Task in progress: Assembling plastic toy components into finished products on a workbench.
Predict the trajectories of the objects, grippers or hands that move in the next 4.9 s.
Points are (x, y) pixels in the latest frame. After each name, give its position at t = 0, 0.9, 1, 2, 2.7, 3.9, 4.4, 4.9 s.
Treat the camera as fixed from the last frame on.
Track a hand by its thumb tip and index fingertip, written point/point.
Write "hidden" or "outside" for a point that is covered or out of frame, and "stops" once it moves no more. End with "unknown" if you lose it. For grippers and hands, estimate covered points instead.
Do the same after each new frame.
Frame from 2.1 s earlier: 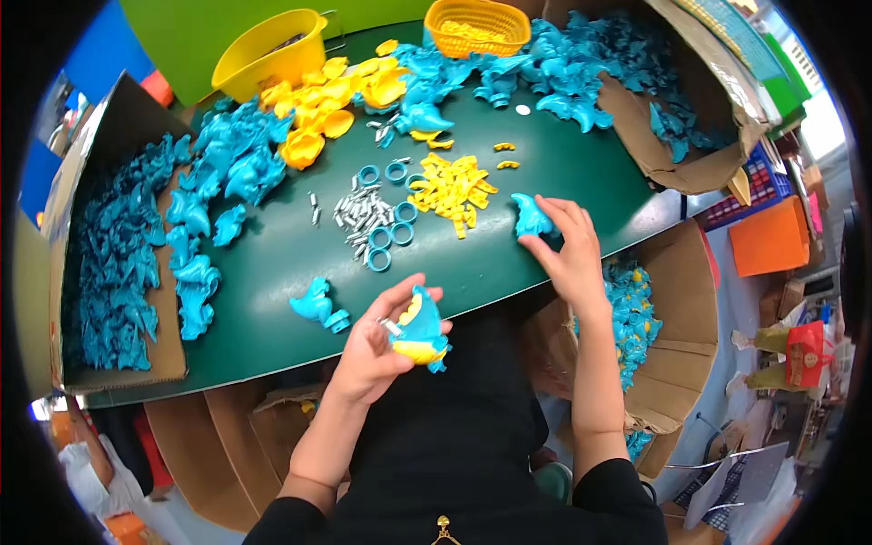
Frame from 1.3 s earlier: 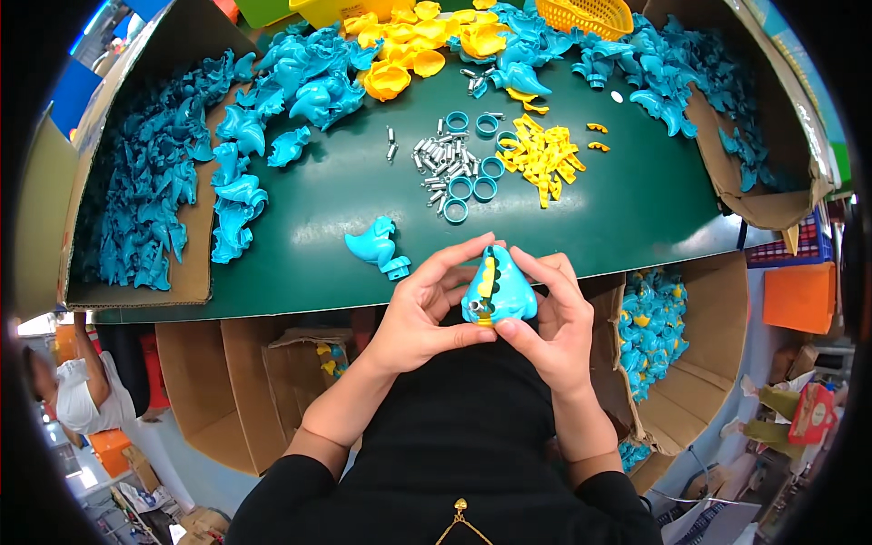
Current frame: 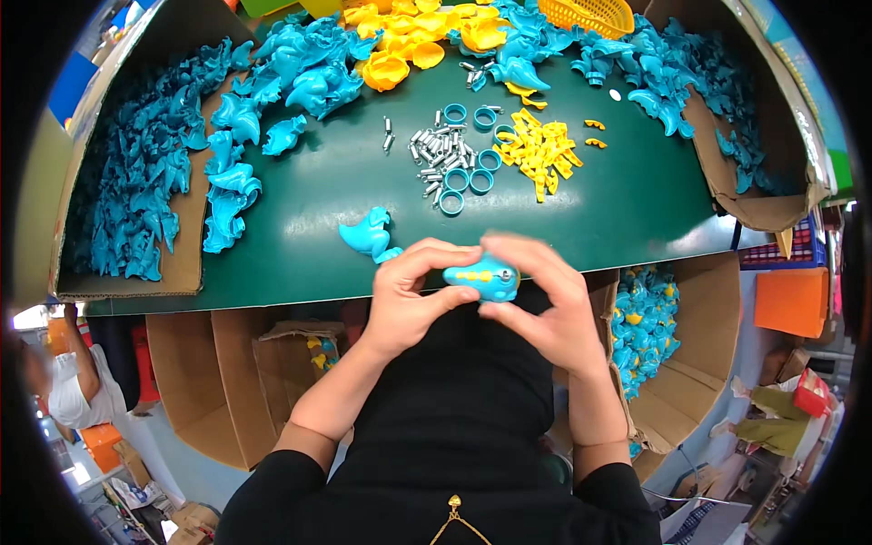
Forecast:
blue and yellow toy dinosaur body: (482, 278) (640, 195) (666, 216) hidden hidden hidden hidden hidden
blue toy dinosaur body shell: (369, 236) (365, 265) (366, 266) (363, 238) (525, 269) (525, 271) (538, 285) (546, 245)
small metal pin: hidden hidden hidden hidden (550, 274) (544, 274) (558, 275) (545, 218)
left hand: (474, 299)/(472, 257) (401, 254)/(379, 207) (400, 256)/(378, 210) (390, 286)/(375, 240) (505, 283)/(521, 271) (502, 276)/(516, 269) (500, 287)/(527, 272) (524, 261)/(536, 245)
right hand: (484, 316)/(488, 248) (608, 203)/(618, 175) (647, 221)/(657, 196) (428, 138)/(428, 131) (553, 281)/(554, 273) (540, 274)/(542, 273) (596, 161)/(600, 164) (596, 155)/(594, 135)

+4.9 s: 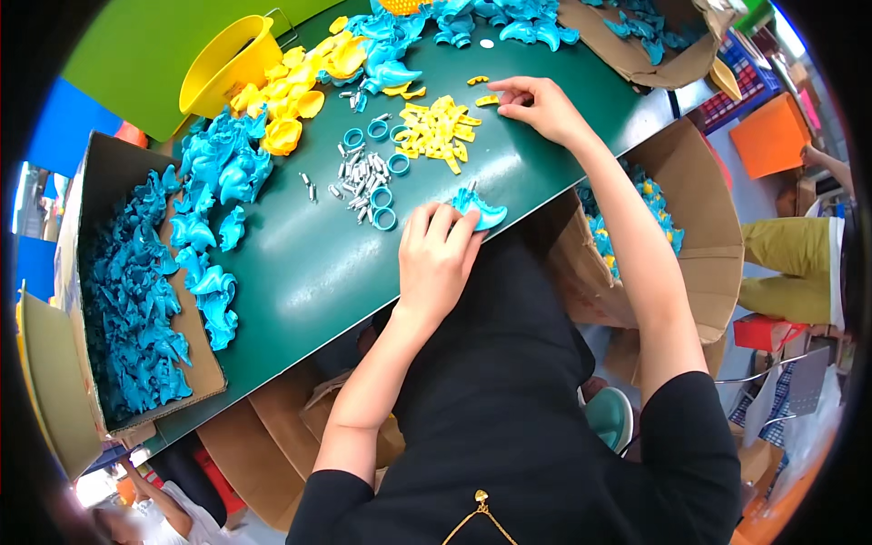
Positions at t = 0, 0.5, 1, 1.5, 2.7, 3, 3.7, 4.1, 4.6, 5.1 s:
blue toy dinosaur body shell: (478, 210) (479, 211) (471, 209) (472, 208) (449, 234) (436, 232) (456, 241) (474, 286) (467, 268) (443, 236)
small metal pin: (473, 187) (465, 188) (469, 189) (470, 187) (485, 232) (481, 234) (473, 240) (468, 244) (435, 240) (426, 252)
small yellow spine strip: (486, 99) (504, 122) (482, 203) (482, 199) (468, 251) (467, 253) (479, 249) (492, 268) (467, 242) (432, 221)
yellow belly piece: hidden hidden hidden hidden (344, 97) (447, 224) (448, 223) (450, 279) (447, 280) (457, 257)
blue dinosaur shell half: (522, 31) (522, 31) (522, 31) (522, 31) (522, 31) (522, 31) (522, 31) (522, 31) (516, 71) (510, 129)
left hand: (474, 233)/(475, 214) (480, 238)/(477, 215) (481, 242)/(476, 221) (481, 243)/(481, 213) (452, 275)/(449, 245) (450, 270)/(445, 252) (464, 286)/(422, 240) (430, 266)/(475, 255) (424, 262)/(460, 227) (450, 271)/(421, 195)
right hand: (499, 106)/(489, 89) (503, 135)/(493, 120) (492, 208)/(494, 201) (494, 205)/(496, 198) (346, 101)/(352, 91) (457, 220)/(459, 210) (469, 222)/(460, 205) (521, 69)/(507, 56) (538, 92)/(506, 59) (515, 164)/(508, 111)

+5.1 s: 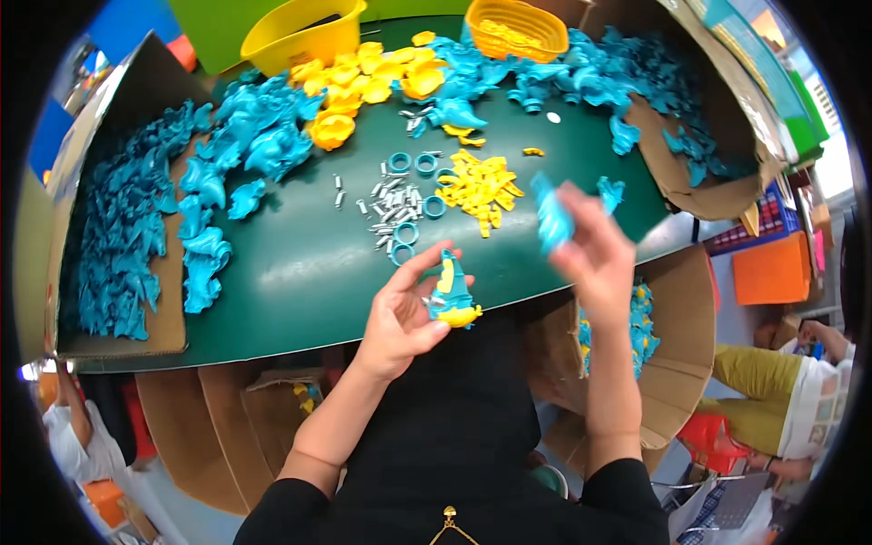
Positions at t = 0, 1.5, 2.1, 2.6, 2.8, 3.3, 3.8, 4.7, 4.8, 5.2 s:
blue toy dinosaur body shell: (452, 292) (433, 302) (453, 312) (449, 189) (422, 194) (531, 224) hidden hidden hidden hidden
small metal pin: (432, 301) (393, 280) (479, 309) (476, 170) hidden hidden hidden hidden hidden hidden
small yellow spine strip: (447, 274) hidden (448, 310) (453, 173) (421, 183) hidden hidden hidden hidden hidden
yellow belly piece: (459, 316) (430, 302) hidden hidden hidden hidden hidden hidden hidden hidden
blue dinosaur shell half: (552, 218) (452, 309) (457, 321) hidden hidden hidden hidden hidden hidden hidden
blue toy dinosaur body shell: (247, 199) (247, 199) (247, 199) (247, 199) (247, 199) (247, 199) (245, 187) (455, 275) (455, 274) (449, 282)
small yellow spine strip: hidden hidden hidden hidden hidden hidden hidden (492, 257) (487, 264) (473, 279)
left hand: (450, 328)/(443, 244) (384, 290)/(415, 267) (451, 321)/(448, 286) (403, 286)/(400, 262) (398, 283)/(404, 271) (345, 260)/(337, 239) (258, 209)/(256, 197) (443, 310)/(457, 299) (440, 309)/(458, 297) (444, 318)/(460, 301)
right hand: (542, 248)/(552, 195) (444, 337)/(463, 292) (464, 328)/(463, 287) (456, 196)/(453, 166) (430, 203)/(428, 169) (538, 235)/(540, 201) (564, 257)/(565, 254) (506, 278)/(497, 241) (501, 292)/(492, 254) (486, 292)/(484, 280)

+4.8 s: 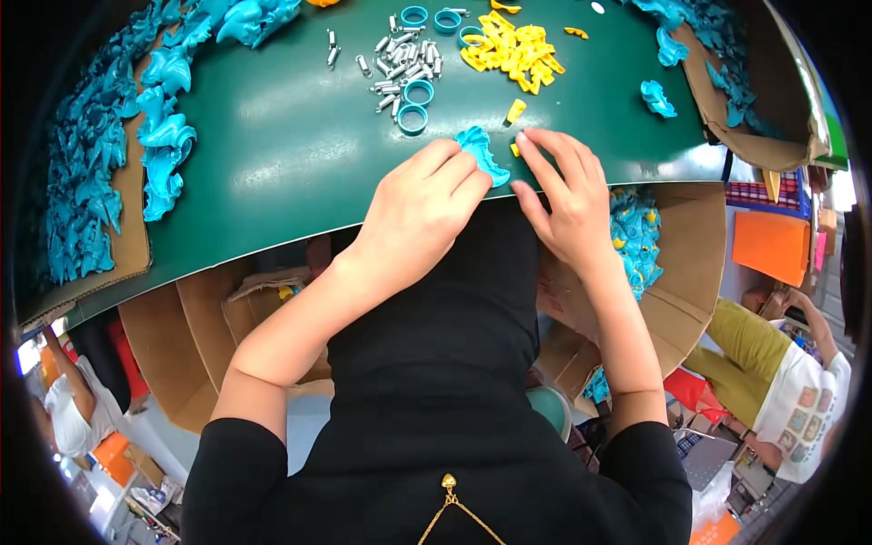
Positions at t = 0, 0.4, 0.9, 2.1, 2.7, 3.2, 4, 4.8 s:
blue toy dinosaur body shell: (481, 153) (472, 161) (469, 157) (472, 151) (476, 155) (475, 152) (447, 181) (446, 180)
small yellow spine strip: (515, 149) (497, 164) (483, 167) (486, 157) (490, 158) (490, 156) (470, 192) (466, 198)
small metal pin: hidden hidden hidden (460, 14) (460, 14) (460, 14) (452, 20) (481, 180)
left hand: (455, 196)/(480, 182) (458, 208)/(482, 188) (462, 208)/(484, 186) (460, 199)/(484, 181) (461, 200)/(484, 181) (461, 202)/(483, 179) (447, 221)/(448, 198) (442, 216)/(450, 192)
right hand: (527, 185)/(524, 137) (512, 182)/(512, 166) (504, 184)/(499, 164) (505, 173)/(507, 162) (505, 174)/(506, 163) (508, 179)/(503, 161) (465, 32)/(459, 22) (486, 183)/(487, 176)

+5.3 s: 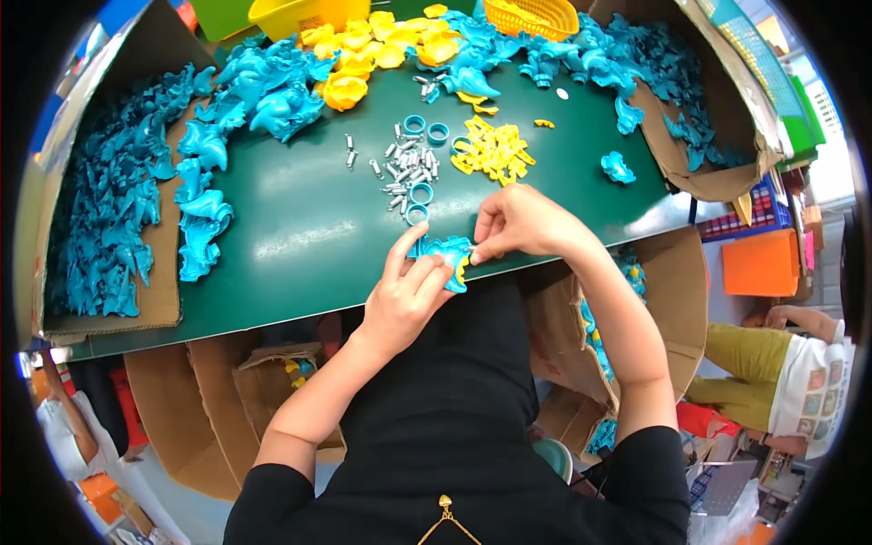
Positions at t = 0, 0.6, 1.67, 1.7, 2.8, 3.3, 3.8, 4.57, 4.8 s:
blue dinosaur shell half: (617, 168) (617, 168) (617, 168) (617, 168) (617, 168) (611, 164) (606, 190) (515, 266) (506, 272)
blue toy dinosaur body shell: (447, 256) (437, 266) (448, 249) (447, 249) (485, 282) (505, 289) (510, 255) (498, 264) (482, 265)
small yellow spine strip: (462, 268) (449, 290) (465, 277) (465, 278) (506, 297) (522, 271) (509, 228) (494, 251) (475, 259)
small metal pin: (473, 248) (472, 273) hidden hidden hidden (515, 249) (499, 224) (499, 276) (449, 240)
blue dinosaur shell half: (469, 82) (469, 81) (510, 88) stops
yellow belly piece: hidden hidden (469, 238) (464, 242) (482, 257) (485, 278) (503, 264) (485, 266) (479, 267)
left hand: (443, 287)/(446, 270) (433, 303)/(443, 278) (444, 292)/(458, 267) (444, 290)/(456, 268) (432, 288)/(459, 266) (473, 258)/(507, 253) (496, 260)/(510, 211) (490, 299)/(487, 213) (459, 278)/(461, 222)
right hand: (478, 255)/(483, 245) (479, 97)/(485, 76) (479, 232)/(479, 219) (474, 239)/(477, 227) (497, 269)/(495, 245) (610, 171)/(620, 153) (590, 197)/(605, 174) (474, 290)/(508, 229) (467, 304)/(501, 232)

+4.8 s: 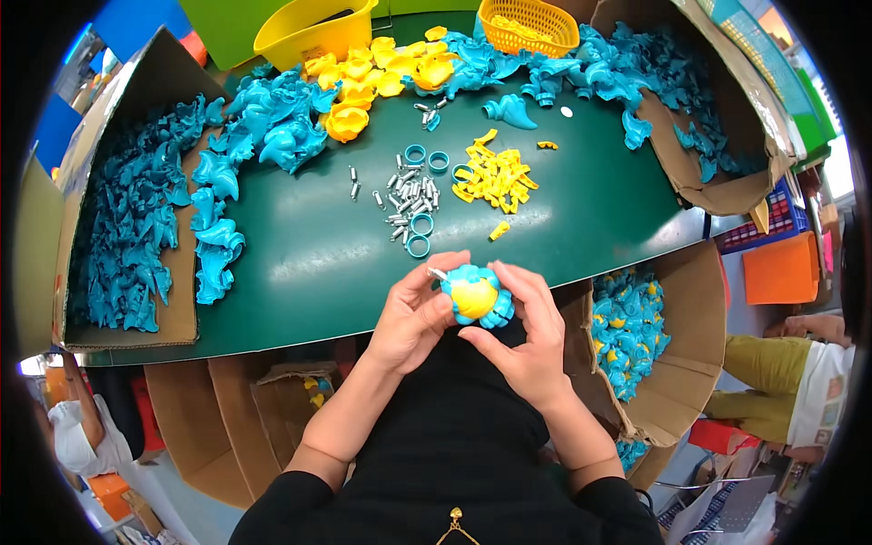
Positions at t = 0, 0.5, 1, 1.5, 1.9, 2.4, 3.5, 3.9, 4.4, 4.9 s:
blue dinosaur shell half: (499, 302) (464, 316) hidden hidden hidden hidden hidden hidden hidden hidden
blue toy dinosaur body shell: (476, 296) (456, 306) (427, 227) (427, 280) (542, 280) hidden hidden hidden hidden hidden
small yellow spine strip: (468, 289) (431, 305) (431, 212) (422, 275) hidden hidden hidden hidden hidden hidden
small metal pin: (437, 274) (454, 293) (456, 210) (450, 270) hidden hidden hidden hidden hidden hidden
blue dinosaur shell half: hidden hidden hidden hidden hidden (259, 179) (468, 288) (530, 245) (595, 219) (595, 219)
small metal pin: hidden hidden hidden hidden hidden hidden (505, 255) (574, 232) (626, 203) (485, 299)
blue dinosaur shell half: hidden hidden hidden hidden hidden hidden hidden hidden (257, 149) (461, 297)
left hand: (452, 309)/(456, 252) (442, 328)/(433, 285) (376, 262)/(369, 245) (412, 286)/(410, 265) (304, 181)/(301, 149) (271, 193)/(266, 167) (463, 323)/(467, 305) (539, 287)/(543, 266) (282, 163)/(288, 150) (446, 322)/(454, 306)
right hand: (461, 334)/(494, 262) (466, 338)/(477, 266) (420, 260)/(428, 204) (426, 296)/(425, 258) (546, 263)/(546, 265) (471, 138)/(474, 132) (510, 259)/(504, 251) (574, 237)/(566, 229) (626, 210)/(625, 201) (488, 303)/(490, 295)

